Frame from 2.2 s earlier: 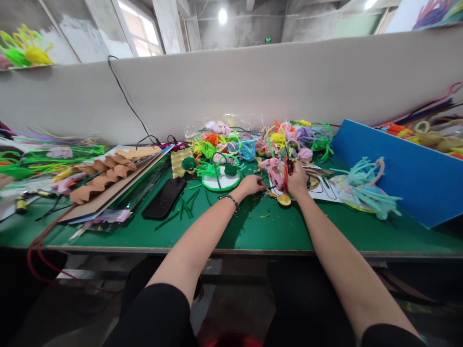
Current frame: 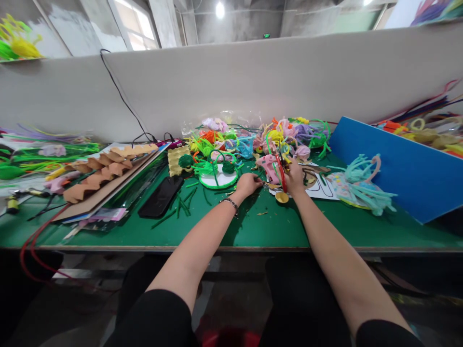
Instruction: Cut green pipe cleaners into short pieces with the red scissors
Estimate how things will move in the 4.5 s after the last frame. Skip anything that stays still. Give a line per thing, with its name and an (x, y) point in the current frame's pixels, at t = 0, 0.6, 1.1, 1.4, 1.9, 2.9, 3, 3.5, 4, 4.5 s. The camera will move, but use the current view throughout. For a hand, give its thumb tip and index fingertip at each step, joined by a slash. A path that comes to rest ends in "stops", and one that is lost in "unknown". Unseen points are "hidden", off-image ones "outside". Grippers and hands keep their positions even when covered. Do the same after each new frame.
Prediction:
red-handled scissors: (282, 171) (278, 173) (271, 176) (267, 178) (261, 178) (259, 176) (259, 176) (269, 169) stops
short dark green pipe cleaner: (258, 177) (249, 174) (251, 175) (248, 175) (245, 173) (244, 173) (244, 174) (246, 174) (250, 178) (251, 178)
left hand: (263, 181)/(260, 178) (256, 177)/(256, 182) (257, 185)/(261, 181) (257, 181)/(259, 183) (253, 174)/(255, 179) (252, 174)/(253, 180) (252, 175)/(254, 180) (254, 176)/(257, 179) (260, 184)/(258, 182) (259, 178)/(256, 185)

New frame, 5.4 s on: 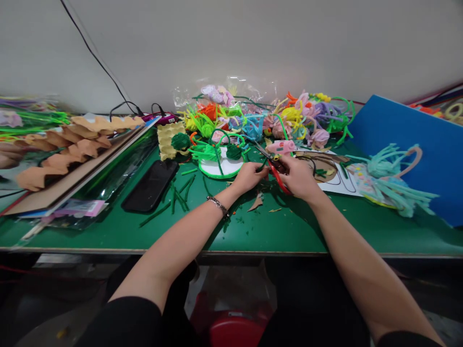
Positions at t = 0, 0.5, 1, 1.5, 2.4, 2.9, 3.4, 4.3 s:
red-handled scissors: (273, 166) (273, 170) (270, 172) (269, 172) (272, 169) (279, 161) (299, 151) (244, 209)
short dark green pipe cleaner: (260, 168) hidden hidden hidden (263, 172) (256, 161) (247, 164) (233, 192)
left hand: (269, 168)/(265, 179) (268, 175)/(268, 174) (267, 178)/(264, 179) (263, 175)/(264, 177) (268, 179)/(266, 179) (262, 164)/(263, 165) (249, 171)/(260, 169) (232, 201)/(234, 209)
right hand: (274, 171)/(273, 171) (277, 173)/(271, 172) (278, 177)/(271, 175) (276, 178)/(272, 174) (278, 176)/(273, 172) (281, 168)/(278, 164) (288, 153)/(284, 154) (233, 219)/(242, 209)

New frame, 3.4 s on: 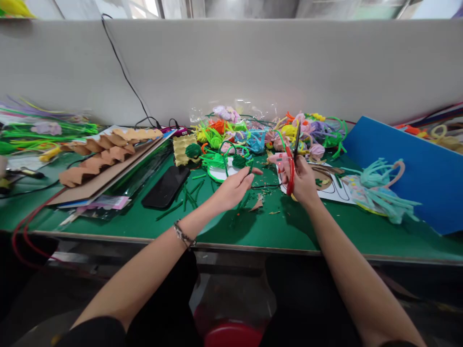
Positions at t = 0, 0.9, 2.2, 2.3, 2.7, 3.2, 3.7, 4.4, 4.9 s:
red-handled scissors: (293, 160) (247, 208) (245, 208) (245, 208) (244, 206) (246, 207) (244, 208) stops
short dark green pipe cleaner: (250, 170) (238, 192) (237, 192) (237, 192) (236, 192) (241, 196) (237, 194) stops
left hand: (252, 174)/(261, 174) (236, 199)/(238, 206) (236, 198)/(237, 206) (236, 197)/(237, 205) (236, 196)/(236, 205) (239, 201)/(241, 209) (236, 199)/(236, 209) stops
right hand: (283, 161)/(281, 162) (237, 215)/(244, 208) (237, 213)/(248, 213) (237, 214)/(249, 213) (238, 213)/(246, 213) (234, 224)/(247, 214) (234, 224)/(246, 212) (233, 224)/(248, 215) (237, 216)/(247, 214)

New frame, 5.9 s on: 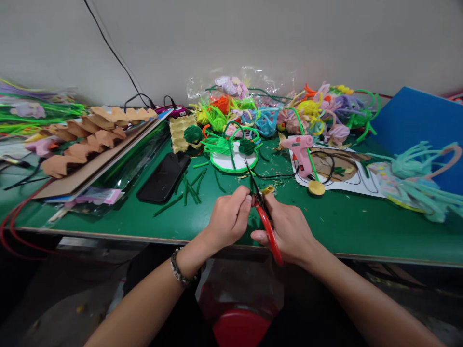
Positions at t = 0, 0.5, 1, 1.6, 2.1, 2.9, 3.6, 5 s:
red-handled scissors: (260, 204) (259, 205) (261, 204) (270, 191) (309, 178) (313, 178) (296, 190) (266, 214)
short dark green pipe cleaner: (251, 193) (251, 193) (251, 191) (256, 186) (267, 202) (265, 210) (251, 201) (256, 201)
left hand: (250, 198)/(247, 211) (251, 198)/(247, 211) (251, 198)/(248, 212) (256, 194)/(253, 210) (266, 206)/(253, 220) (271, 205)/(264, 221) (256, 191)/(255, 211) (259, 198)/(252, 228)
right hand: (247, 230)/(258, 211) (249, 228)/(257, 212) (250, 217)/(255, 213) (257, 204)/(261, 205) (273, 198)/(289, 196) (274, 197)/(291, 197) (288, 212)/(275, 200) (251, 231)/(258, 216)

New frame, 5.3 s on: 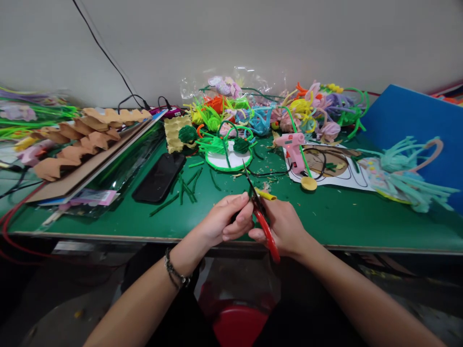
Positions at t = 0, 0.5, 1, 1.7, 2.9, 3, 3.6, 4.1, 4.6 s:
red-handled scissors: (258, 208) (261, 209) (261, 209) (264, 212) (261, 208) (261, 208) (266, 203) stops
left hand: (251, 195)/(239, 222) (254, 198)/(243, 226) (254, 196)/(242, 225) (256, 200)/(241, 227) (250, 195)/(236, 224) (250, 196)/(236, 223) (248, 191)/(234, 220) (249, 189)/(236, 218) (246, 186)/(234, 217)
right hand: (247, 230)/(246, 206) (258, 240)/(243, 210) (258, 237)/(247, 214) (273, 250)/(241, 217) (280, 247)/(239, 218) (278, 246)/(240, 218) (268, 228)/(254, 214) (258, 228)/(259, 214) (258, 226)/(265, 218)

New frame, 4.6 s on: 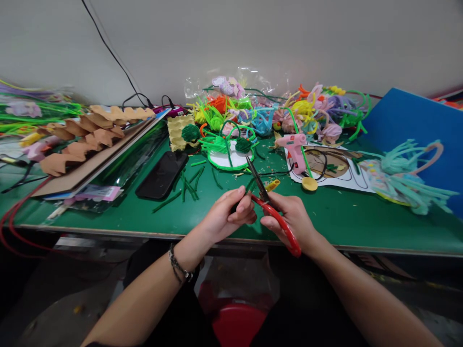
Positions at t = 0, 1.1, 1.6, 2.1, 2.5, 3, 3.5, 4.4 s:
red-handled scissors: (265, 200) (262, 201) (258, 203) stops
left hand: (248, 184)/(236, 214) (250, 188)/(247, 203) (247, 193)/(249, 202) (249, 195)/(249, 198) (246, 193)/(245, 199) (248, 196)/(246, 203) (252, 200)/(250, 204) (250, 200)/(249, 209)
right hand: (260, 222)/(266, 216) (243, 213)/(258, 200) (243, 215)/(256, 202) (244, 218)/(257, 203) (244, 220)/(257, 204) (244, 225)/(254, 205) (247, 226)/(256, 207) (248, 231)/(258, 213)

